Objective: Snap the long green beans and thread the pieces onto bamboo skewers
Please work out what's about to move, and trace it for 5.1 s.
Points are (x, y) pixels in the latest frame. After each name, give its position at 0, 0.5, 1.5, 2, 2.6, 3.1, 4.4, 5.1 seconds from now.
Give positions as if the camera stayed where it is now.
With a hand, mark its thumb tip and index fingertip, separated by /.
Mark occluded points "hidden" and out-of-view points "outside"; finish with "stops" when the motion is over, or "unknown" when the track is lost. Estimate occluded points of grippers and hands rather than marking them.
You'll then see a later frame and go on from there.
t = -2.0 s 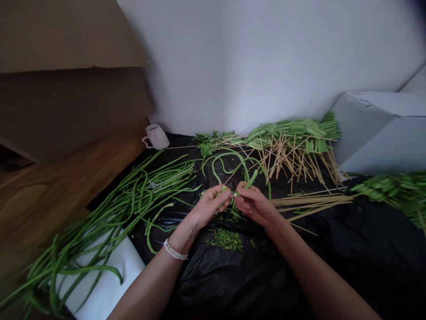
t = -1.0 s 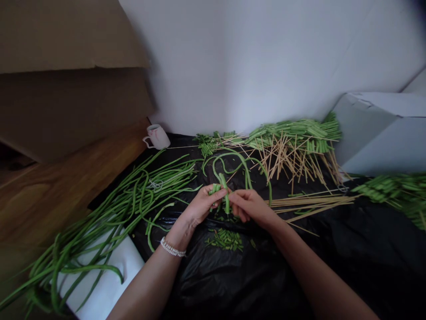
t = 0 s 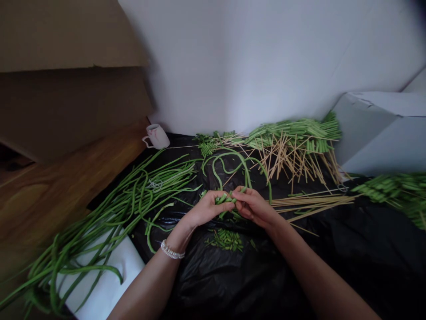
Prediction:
short length of green bean: (230, 196) (230, 192) (209, 182) (222, 189) (234, 189) (236, 186) hidden hidden
left hand: (236, 206)/(236, 208) (236, 198)/(235, 199) (208, 175)/(208, 177) (218, 179)/(219, 183) (230, 189)/(229, 190) (224, 189)/(224, 181) (231, 204)/(225, 215) (183, 196)/(184, 197)
right hand: (232, 192)/(237, 198) (237, 186)/(242, 194) (241, 181)/(242, 187) (226, 195)/(225, 197) (231, 191)/(234, 195) (232, 188)/(232, 193) (242, 179)/(241, 187) (229, 198)/(232, 203)

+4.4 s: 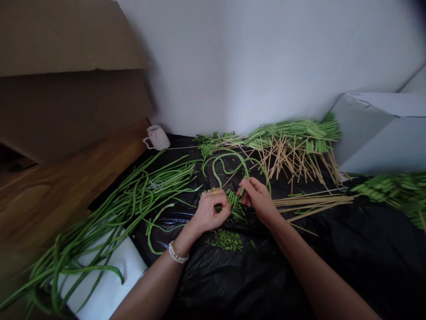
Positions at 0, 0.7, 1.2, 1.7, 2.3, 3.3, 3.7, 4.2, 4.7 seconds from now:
curved pale green bean: (152, 224) (151, 224) (167, 203) (232, 183) (240, 184) (245, 188) (243, 185) (246, 182) (239, 187)
left hand: (231, 204)/(225, 215) (184, 196)/(184, 197) (176, 193)/(172, 192) (223, 184)/(217, 186) (219, 181)/(222, 191) (226, 193)/(227, 193) (226, 192)/(226, 194) (215, 184)/(212, 188) (228, 194)/(226, 194)
right hand: (242, 179)/(241, 187) (229, 198)/(232, 204) (232, 193)/(233, 200) (233, 189)/(233, 185) (240, 182)/(239, 186) (237, 188)/(231, 185) (235, 188)/(232, 186) (239, 183)/(239, 185) (230, 191)/(231, 193)

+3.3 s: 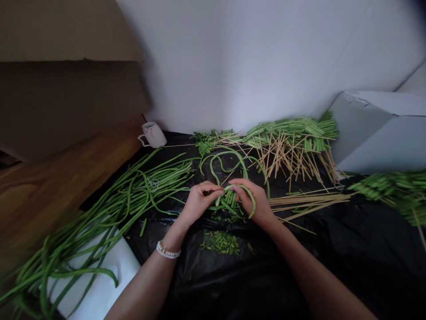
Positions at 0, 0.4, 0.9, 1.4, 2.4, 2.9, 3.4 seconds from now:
curved pale green bean: (244, 188) (242, 185) (246, 181) (237, 186) (232, 185) (230, 191) (226, 195)
left hand: (225, 192)/(225, 192) (224, 192)/(224, 194) (213, 183)/(210, 187) (226, 193)/(224, 193) (231, 197)/(231, 200) (230, 195)/(230, 200) (226, 196)/(224, 201)
right hand: (236, 187)/(229, 184) (233, 187)/(230, 185) (238, 182)/(238, 184) (229, 191)/(229, 192) (227, 192)/(230, 195) (232, 189)/(232, 194) (230, 192)/(230, 198)

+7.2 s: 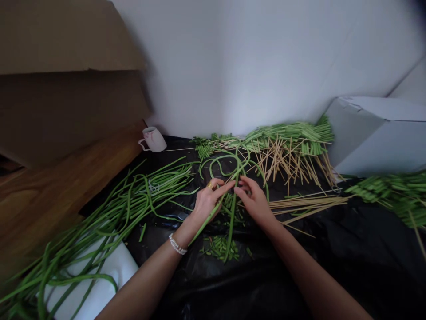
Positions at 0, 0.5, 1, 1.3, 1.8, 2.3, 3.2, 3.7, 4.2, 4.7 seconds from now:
long light green bean: (224, 196) (231, 195) (245, 185) (249, 182) (248, 183) (247, 185) (251, 183) (246, 185) (247, 183) (250, 183)
left hand: (223, 194)/(234, 183) (226, 194)/(236, 181) (225, 190)/(226, 203) (228, 205)/(228, 206) (202, 173)/(200, 175) (229, 199)/(228, 207) (211, 177)/(208, 186) (234, 202)/(232, 211) (235, 203)/(232, 204) (229, 194)/(229, 197)
right hand: (235, 187)/(237, 182) (221, 203)/(227, 208) (249, 177)/(249, 180) (251, 176)/(251, 178) (243, 183)/(245, 186) (238, 187)/(240, 190) (238, 189)/(238, 191) (240, 187)/(240, 191) (239, 188)/(239, 189) (240, 188)/(238, 187)

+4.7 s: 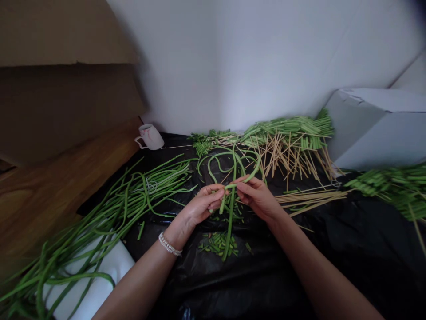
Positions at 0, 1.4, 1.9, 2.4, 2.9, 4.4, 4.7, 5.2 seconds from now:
long light green bean: (248, 179) (242, 181) (251, 180) (251, 190) (252, 189) (242, 181) (244, 179) (255, 183)
left hand: (227, 191)/(227, 194) (233, 200)/(235, 208) (225, 184)/(227, 190) (221, 181)/(222, 188) (219, 180)/(223, 180) (231, 194)/(230, 204) (232, 196)/(227, 202) (210, 174)/(209, 183)
right hand: (238, 184)/(235, 183) (234, 187)/(233, 190) (237, 186)/(239, 185) (229, 193)/(231, 189) (229, 193)/(230, 191) (233, 186)/(234, 190) (235, 184)/(236, 186) (232, 188)/(233, 189)

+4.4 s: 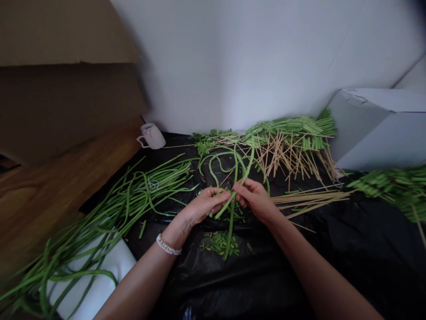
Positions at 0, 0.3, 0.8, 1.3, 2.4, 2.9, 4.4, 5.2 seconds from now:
long light green bean: (243, 180) (245, 178) (256, 183) (244, 177) (248, 187) (249, 187) (249, 177) (244, 187)
left hand: (232, 194)/(231, 203) (233, 196)/(228, 201) (212, 174)/(210, 182) (233, 198)/(229, 199) (224, 184)/(222, 188) (224, 184)/(226, 179) (233, 193)/(228, 193) (219, 180)/(223, 184)

